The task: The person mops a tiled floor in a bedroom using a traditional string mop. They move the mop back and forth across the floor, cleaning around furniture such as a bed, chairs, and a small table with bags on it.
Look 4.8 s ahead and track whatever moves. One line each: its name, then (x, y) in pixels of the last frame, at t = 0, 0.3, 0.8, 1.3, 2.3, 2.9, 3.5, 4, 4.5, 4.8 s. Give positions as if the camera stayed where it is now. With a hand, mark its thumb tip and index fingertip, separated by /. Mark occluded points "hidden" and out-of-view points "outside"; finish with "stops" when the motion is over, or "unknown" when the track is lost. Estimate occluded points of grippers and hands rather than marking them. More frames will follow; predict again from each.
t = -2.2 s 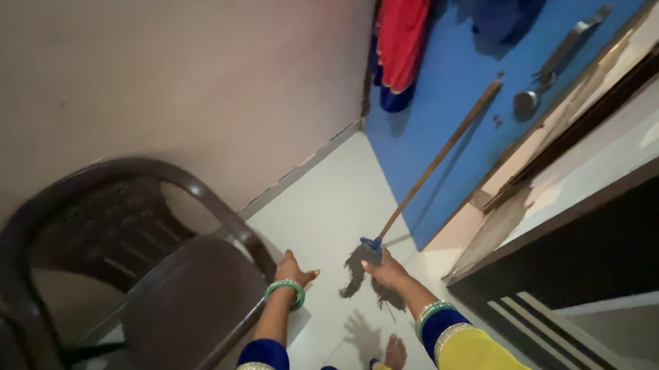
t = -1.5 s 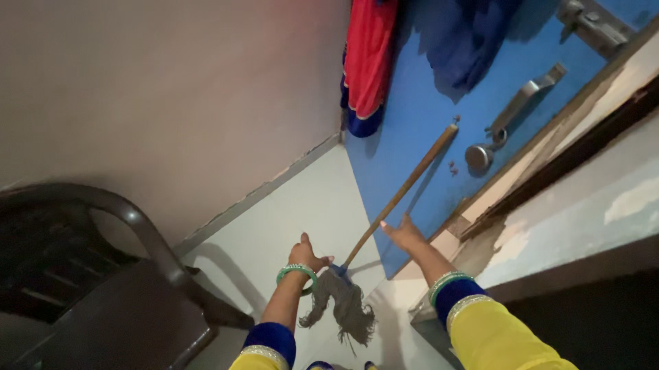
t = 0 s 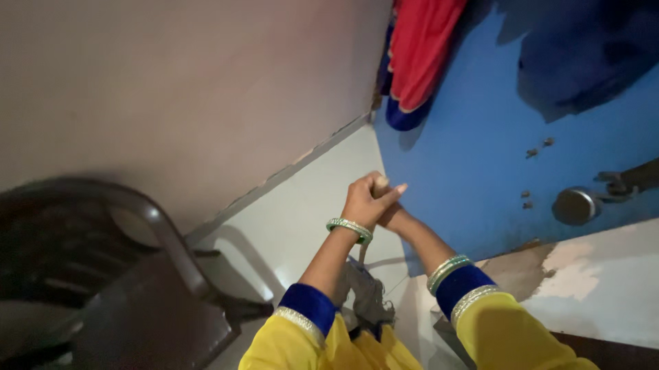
string mop with wooden handle: (362, 257) (362, 268) (335, 327) outside outside outside outside outside outside outside
left hand: (401, 191)/(382, 196) (388, 205)/(374, 218) (316, 271)/(308, 287) (243, 352)/outside outside outside outside outside outside outside
right hand: (363, 206)/(363, 198) (355, 226)/(354, 213) (309, 272)/(314, 267) (246, 335)/(254, 318) outside outside outside outside outside outside

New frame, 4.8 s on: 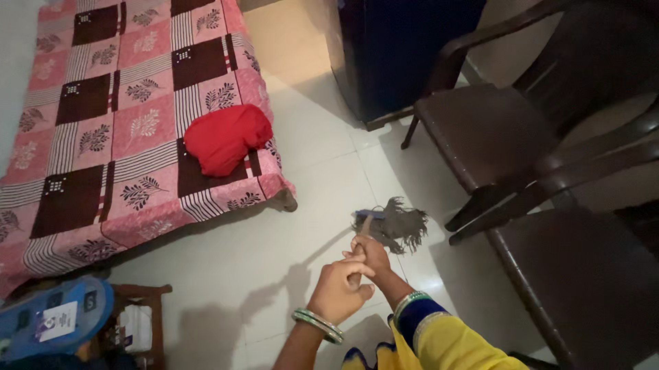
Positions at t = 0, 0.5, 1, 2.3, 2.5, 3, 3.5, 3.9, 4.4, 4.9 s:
string mop with wooden handle: (367, 226) (347, 253) (358, 220) (356, 125) (370, 133) (422, 172) (365, 153) (295, 149) (284, 140) (318, 138)
left hand: (368, 292)/(368, 280) (333, 322)/(330, 326) (358, 284)/(359, 278) (355, 148)/(352, 147) (362, 155)/(358, 154) (400, 193)/(398, 190) (348, 171)/(346, 169) (311, 172)/(305, 171) (319, 147)/(303, 138) (302, 140)/(303, 151)
right hand: (356, 243)/(357, 246) (334, 299)/(332, 282) (354, 252)/(346, 251) (350, 157)/(349, 157) (356, 163)/(354, 163) (400, 199)/(400, 200) (349, 178)/(348, 178) (296, 174)/(296, 176) (295, 180)/(298, 175) (300, 171)/(304, 172)

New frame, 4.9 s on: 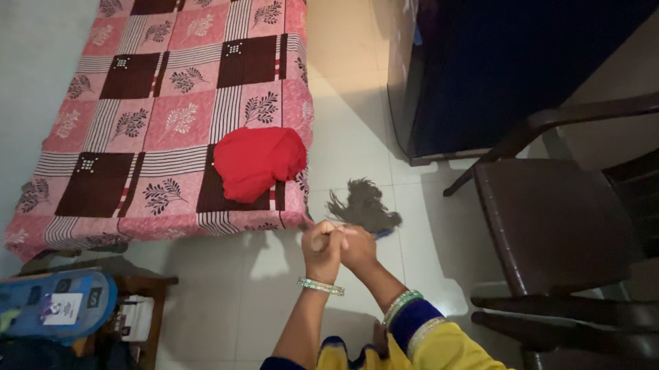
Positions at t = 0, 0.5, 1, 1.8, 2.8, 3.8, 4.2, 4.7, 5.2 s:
string mop with wooden handle: (358, 218) (398, 265) (327, 266) (325, 317) (318, 216) (333, 235) (247, 353) outside outside
left hand: (340, 229)/(338, 244) (410, 306)/(411, 308) (357, 315)/(353, 318) outside (378, 235)/(376, 238) (343, 259)/(331, 266) outside outside outside
right hand: (329, 242)/(334, 241) (382, 292)/(385, 294) (324, 284)/(335, 284) (346, 323)/(347, 319) (340, 238)/(330, 229) (333, 262)/(332, 263) (298, 323)/(280, 326) outside outside

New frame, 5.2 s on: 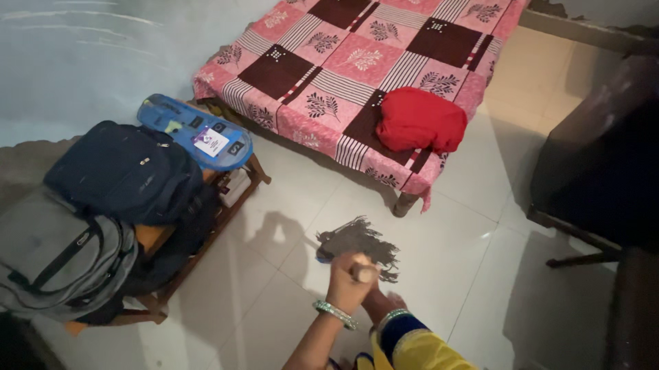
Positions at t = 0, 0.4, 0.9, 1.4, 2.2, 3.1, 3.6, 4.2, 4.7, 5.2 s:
string mop with wooden handle: (345, 252) (361, 206) (362, 169) (352, 177) (351, 150) (363, 153) (349, 162) (349, 157) stops
left hand: (378, 267)/(364, 271) (372, 213)/(368, 215) (383, 174)/(373, 176) (379, 192)/(373, 198) (373, 143)/(367, 146) (372, 126)/(367, 129) (361, 132)/(349, 134) (359, 134)/(350, 139) (352, 122)/(357, 115) (352, 128)/(357, 125)
right hand: (346, 268)/(340, 266) (346, 229)/(343, 229) (362, 189)/(358, 191) (349, 202)/(352, 201) (353, 171)/(354, 169) (347, 157)/(347, 157) (337, 161)/(340, 162) (335, 156)/(334, 155) (338, 164)/(336, 163) (340, 166)/(338, 165)

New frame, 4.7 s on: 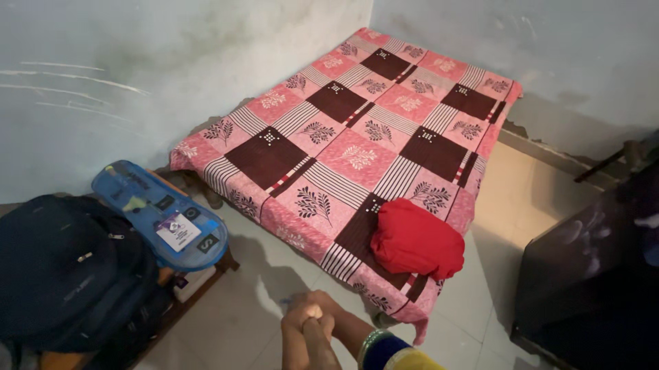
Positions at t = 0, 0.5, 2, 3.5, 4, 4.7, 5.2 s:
string mop with wooden handle: (312, 327) (313, 329) (316, 318) (277, 325) (265, 318) (264, 289) (278, 316)
left hand: (310, 322)/(318, 311) (312, 319)/(317, 319) (317, 298)/(305, 313) (301, 363)/(270, 350) outside/(255, 341) (269, 350)/(266, 342) (293, 366)/(284, 351)
right hand: (295, 317)/(293, 314) (297, 318)/(295, 315) (293, 296)/(289, 292) (276, 359)/(269, 360) (274, 344)/(270, 337) (259, 333)/(260, 334) (274, 369)/(273, 366)

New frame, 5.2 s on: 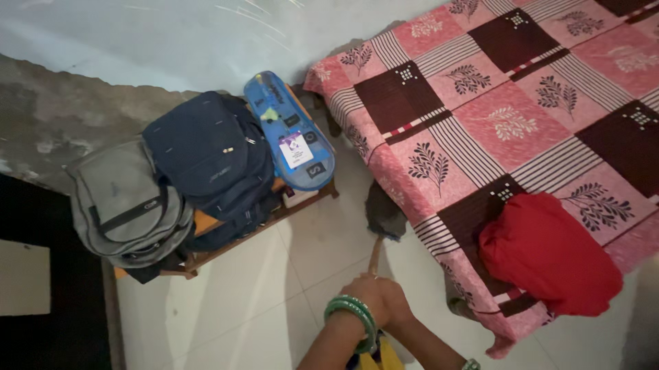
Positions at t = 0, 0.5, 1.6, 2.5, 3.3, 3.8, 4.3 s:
string mop with wooden handle: (376, 253) (374, 224) (361, 132) (378, 182) (375, 173) (353, 131) (350, 126)
left hand: (380, 303)/(374, 285) (372, 266)/(368, 266) (366, 160)/(363, 160) (401, 214)/(399, 217) (396, 178)/(395, 193) (373, 139)/(373, 141) (379, 139)/(371, 131)
right hand: (359, 294)/(359, 291) (357, 258)/(358, 254) (342, 155)/(349, 143) (408, 225)/(389, 206) (389, 201)/(388, 192) (361, 157)/(358, 147) (353, 159)/(351, 155)

